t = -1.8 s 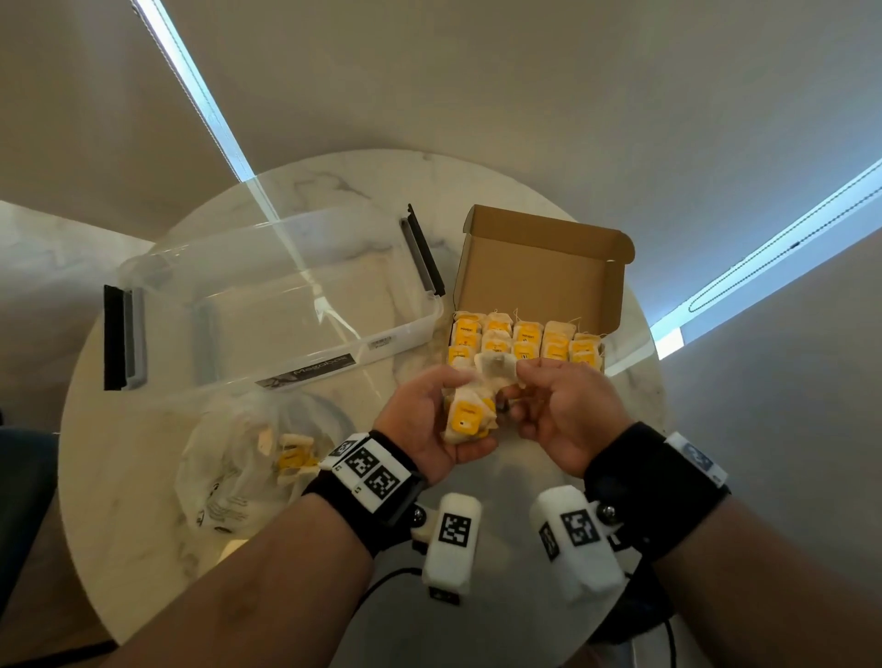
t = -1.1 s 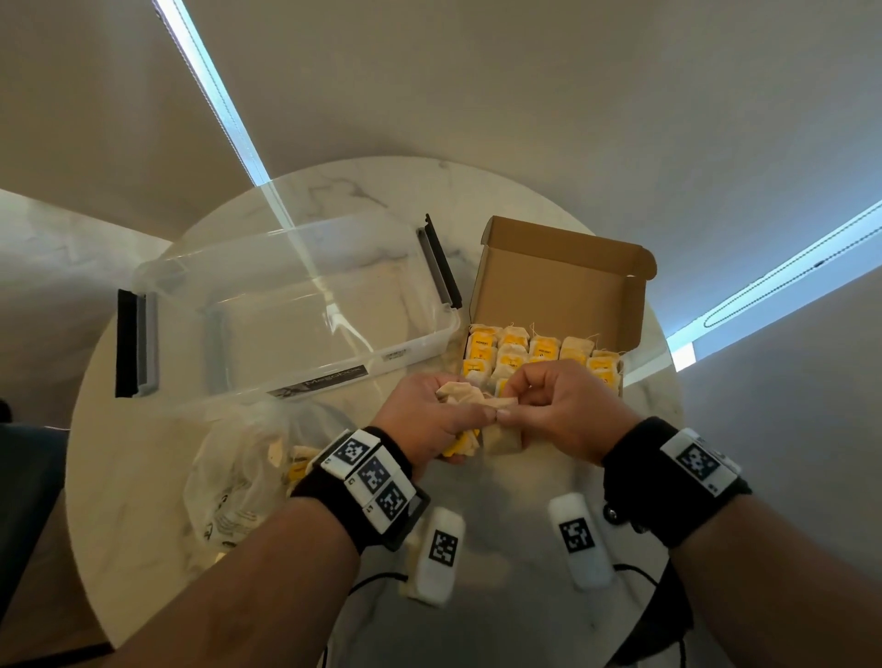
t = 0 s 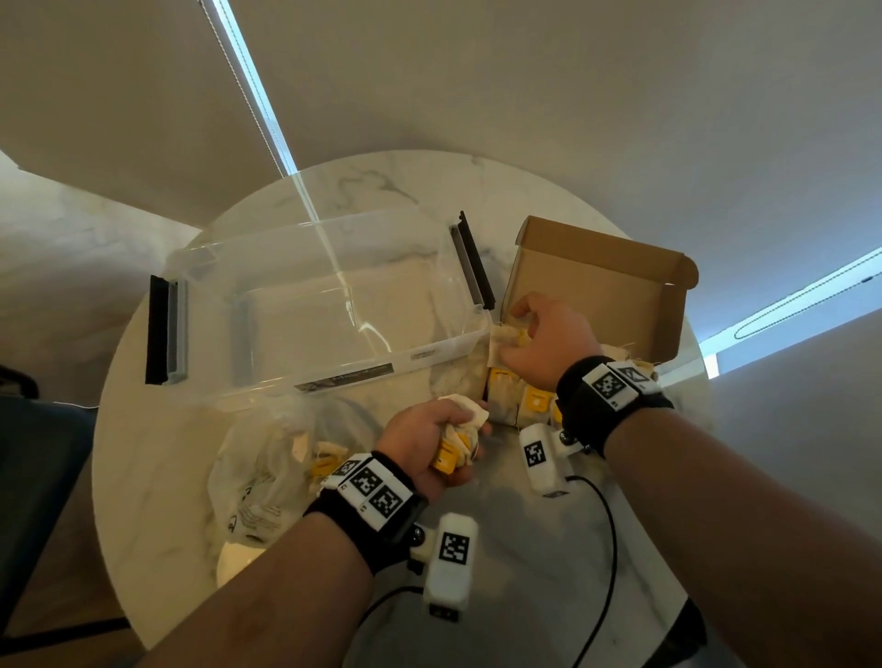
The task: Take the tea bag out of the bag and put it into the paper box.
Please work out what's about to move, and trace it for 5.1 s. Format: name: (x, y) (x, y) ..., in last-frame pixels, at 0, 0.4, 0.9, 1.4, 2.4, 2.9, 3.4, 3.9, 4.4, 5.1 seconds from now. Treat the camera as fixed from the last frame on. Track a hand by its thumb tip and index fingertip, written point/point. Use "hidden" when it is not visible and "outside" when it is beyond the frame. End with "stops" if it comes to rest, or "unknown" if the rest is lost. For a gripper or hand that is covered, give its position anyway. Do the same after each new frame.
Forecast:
bunch of yellow-tagged tea bags: (459, 435) (462, 438) (468, 419) (478, 408) (469, 423) (485, 416) (475, 419) (480, 432) (473, 450) (474, 441)
yellow-tagged tea bag: hidden hidden hidden (495, 407) (511, 347) stops
yellow-tagged tea bag: hidden hidden hidden hidden hidden hidden hidden (518, 415) (505, 382) (512, 373)
left hand: (469, 418)/(489, 413) (473, 420)/(486, 419) (464, 387)/(492, 400) (479, 372)/(514, 388) (471, 407)/(490, 410) (478, 384)/(508, 393) (483, 375)/(508, 396) (511, 425)/(499, 411) (500, 435)/(499, 430) (503, 411)/(513, 412)
right hand: (502, 343)/(513, 316) (492, 335)/(516, 348) (491, 378)/(513, 376) (484, 449)/(503, 417) (496, 362)/(531, 349) (464, 459)/(477, 418) (507, 402)/(500, 389) (514, 415)/(518, 424) (503, 377)/(509, 375) (518, 420)/(530, 418)

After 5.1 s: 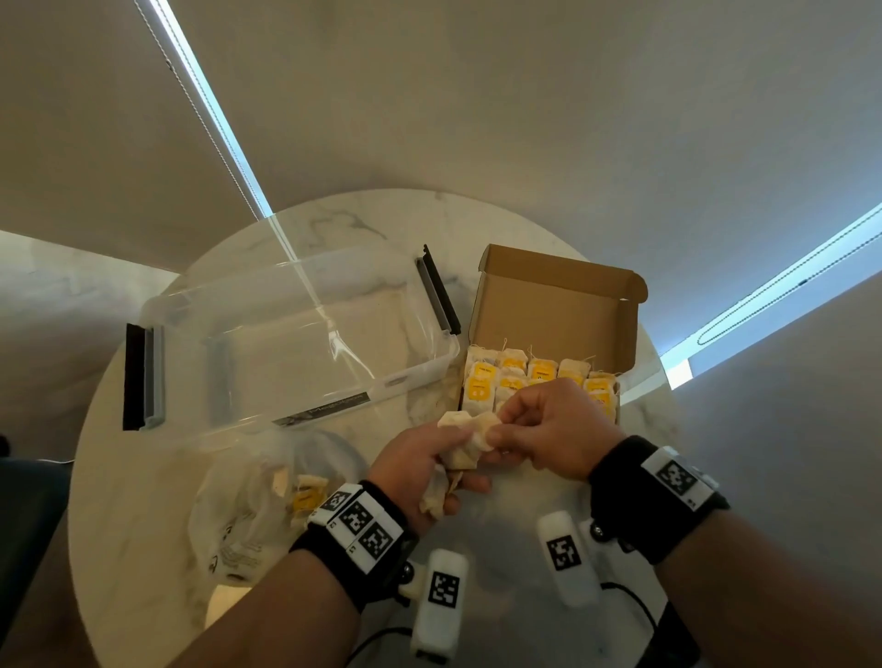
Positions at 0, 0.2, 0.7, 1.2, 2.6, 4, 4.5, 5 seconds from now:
bunch of yellow-tagged tea bags: (448, 461) (447, 457) (443, 464) (391, 434) hidden hidden hidden hidden
yellow-tagged tea bag: (481, 431) (499, 413) (480, 447) (511, 454) (492, 423) (465, 446) (496, 434) (513, 370)
left hand: (473, 430)/(484, 430) (455, 425)/(475, 434) (485, 445)/(489, 433) (430, 431)/(422, 426) (482, 436)/(497, 451) (474, 470)/(489, 466) (519, 454)/(512, 460) (492, 439)/(501, 448)
right hand: (487, 438)/(499, 435) (505, 411)/(517, 412) (501, 463)/(495, 455) (522, 446)/(509, 439) (490, 431)/(517, 425) (462, 426)/(458, 433) (497, 419)/(508, 422) (516, 366)/(519, 369)

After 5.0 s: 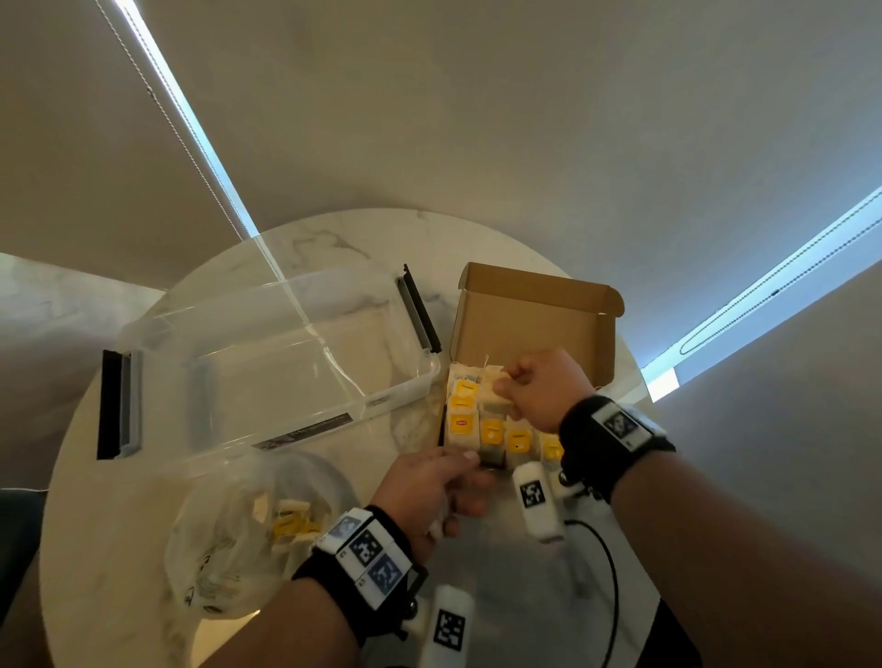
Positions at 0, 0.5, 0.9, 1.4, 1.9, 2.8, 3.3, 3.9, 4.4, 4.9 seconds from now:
translucent plastic bag: (255, 532) (255, 532) (255, 532) (255, 532) (255, 532) (235, 563) (248, 548) (270, 541) (271, 541) (284, 543)
bunch of yellow-tagged tea bags: hidden (418, 497) (455, 462) (479, 474) (491, 393) stops
bunch of yellow-tagged tea bags: (291, 522) (291, 522) (291, 522) (291, 522) (291, 522) (291, 522) (298, 529) (311, 536) (345, 521) (329, 549)
left hand: (472, 457)/(483, 466) (390, 407)/(463, 437) (404, 395)/(464, 428) (469, 465)/(465, 450) (444, 549)/(443, 542) (257, 588)/(220, 567) (230, 590)/(238, 585) (280, 583)/(306, 536) (248, 580)/(250, 551) (266, 579)/(264, 545)
right hand: (496, 382)/(499, 384) (472, 379)/(494, 380) (451, 480)/(458, 482) (475, 464)/(484, 473) (489, 388)/(504, 388) (299, 495)/(304, 509) (322, 469)/(314, 481) (277, 532)/(287, 521) (360, 516)/(349, 511) (332, 548)/(349, 547)

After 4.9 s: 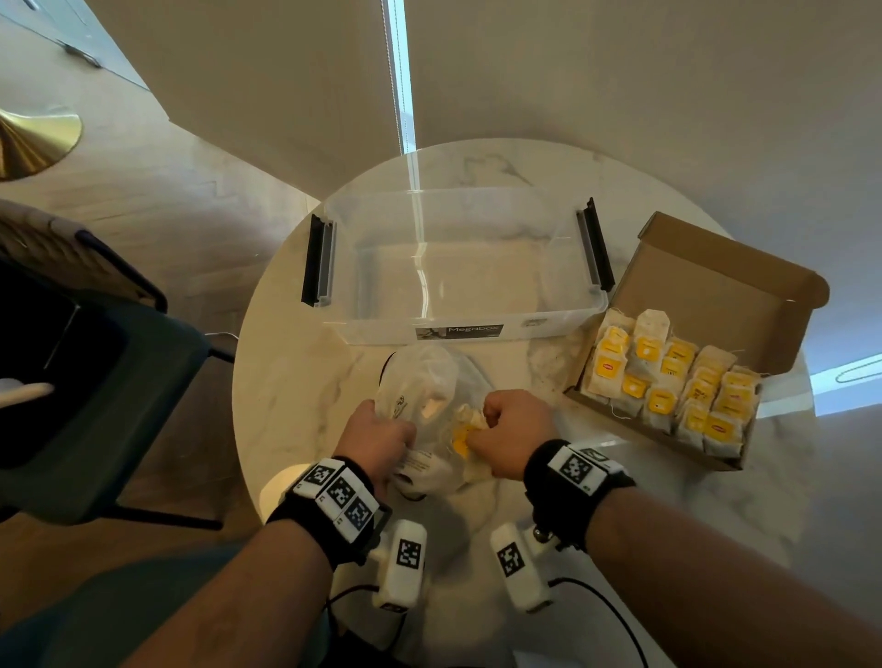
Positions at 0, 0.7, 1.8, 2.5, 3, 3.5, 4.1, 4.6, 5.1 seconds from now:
translucent plastic bag: (430, 417) (460, 408) stops
bunch of yellow-tagged tea bags: (467, 435) (578, 416) (627, 433) (620, 429) (574, 430) (587, 448) (607, 458) (588, 452) (592, 421)
yellow-tagged tea bag: hidden hidden (681, 439) (673, 424) (681, 435) (642, 422) (654, 418) (657, 382) (654, 378)
left hand: (413, 440)/(408, 415) (480, 385)/(460, 373) (658, 428)/(662, 420) (667, 415)/(663, 413) (604, 422)/(607, 413) (640, 423)/(627, 429) (654, 423)/(647, 436) (622, 417)/(629, 437) (612, 376)/(619, 404)
right hand: (469, 436)/(490, 438) (563, 428)/(557, 419) (686, 462)/(708, 447) (652, 438)/(661, 432) (683, 440)/(711, 444) (656, 432)/(664, 404) (657, 424)/(655, 412) (659, 377)/(672, 378) (654, 346)/(683, 356)

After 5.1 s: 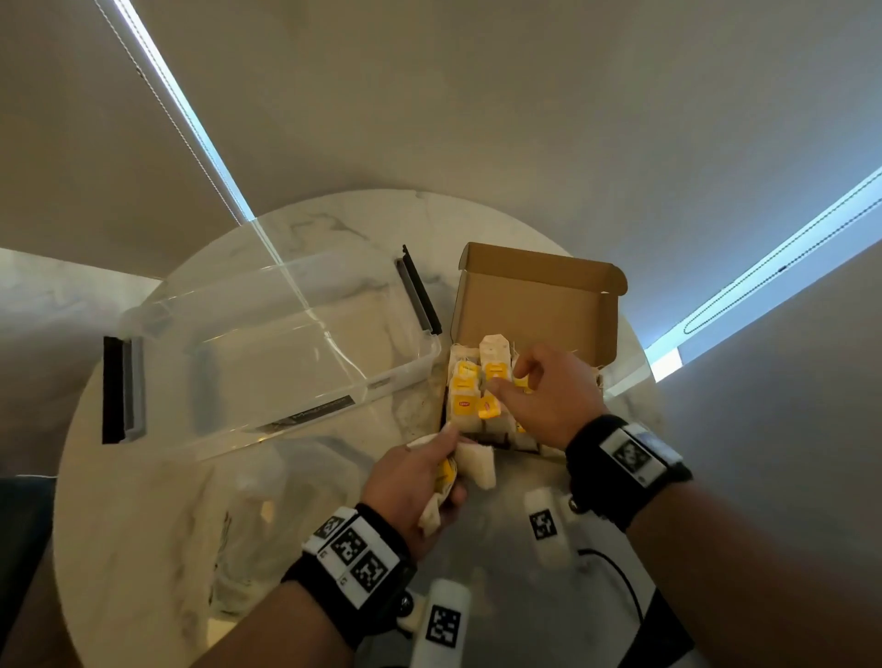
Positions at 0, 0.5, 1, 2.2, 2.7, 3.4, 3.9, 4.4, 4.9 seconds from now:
bunch of yellow-tagged tea bags: (449, 472) (445, 464) (443, 464) (433, 457) (447, 443) (432, 481) (460, 510) (445, 505) (491, 482)
yellow-tagged tea bag: (477, 464) (497, 439) (515, 427) (486, 457) (487, 446) (496, 418) (498, 409) stops
yellow-tagged tea bag: hidden hidden hidden hidden hidden (424, 462) (477, 440) (488, 465) (515, 421)
left hand: (453, 423)/(469, 447) (476, 439)/(474, 439) (473, 430)/(477, 437) (476, 449)/(472, 444) (485, 456)/(488, 443) (428, 426)/(461, 447) (461, 414)/(503, 451) (464, 422)/(505, 468) (517, 433)/(507, 434)
right hand: (486, 380)/(514, 380) (498, 439)/(511, 442) (495, 427)/(503, 428) (481, 472)/(480, 457) (487, 456)/(481, 447) (497, 405)/(507, 405) (464, 453)/(468, 453) (505, 461)/(487, 453) (520, 419)/(519, 424)

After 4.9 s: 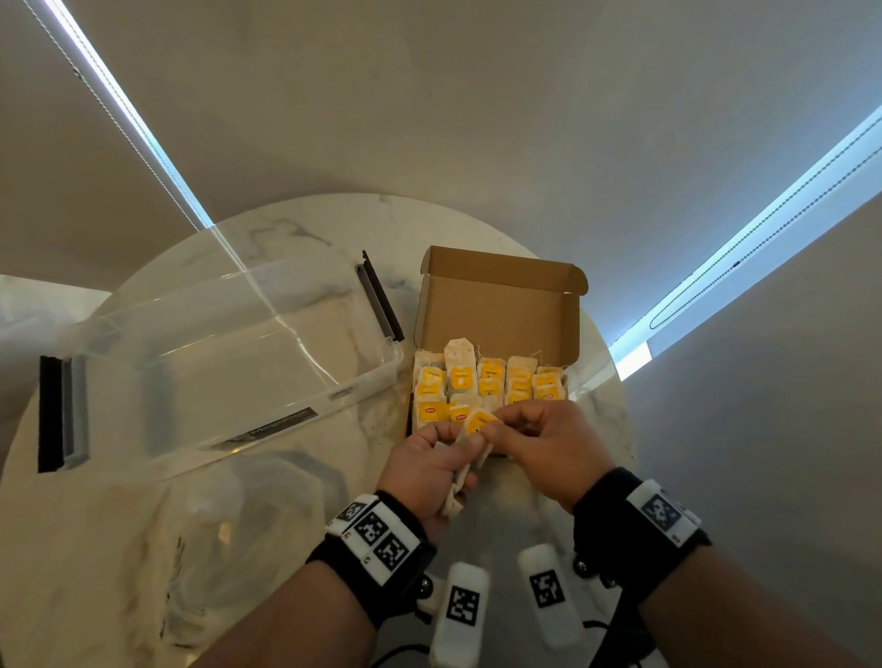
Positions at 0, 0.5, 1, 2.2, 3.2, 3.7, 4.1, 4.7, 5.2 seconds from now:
bunch of yellow-tagged tea bags: (456, 489) (444, 490) (441, 436) (436, 444) (427, 452) (464, 488) (474, 440) (498, 401) (486, 410)
yellow-tagged tea bag: (478, 426) (490, 364) stops
yellow-tagged tea bag: hidden hidden (463, 435) (487, 468) (491, 407) (493, 380) stops
left hand: (482, 438)/(471, 439) (455, 437)/(480, 449) (456, 439)/(456, 400) (479, 459)/(465, 438) (422, 436)/(446, 413) (456, 472)/(476, 459) (484, 460)/(482, 454) (451, 540)/(450, 529) (133, 556)/(99, 569)
right hand: (484, 424)/(483, 428) (492, 356)/(501, 361) (454, 435)/(477, 451) (480, 475)/(484, 457) (455, 429)/(479, 416) (485, 478)/(468, 484) (480, 448)/(483, 446) (515, 393)/(515, 410) (302, 491)/(334, 473)

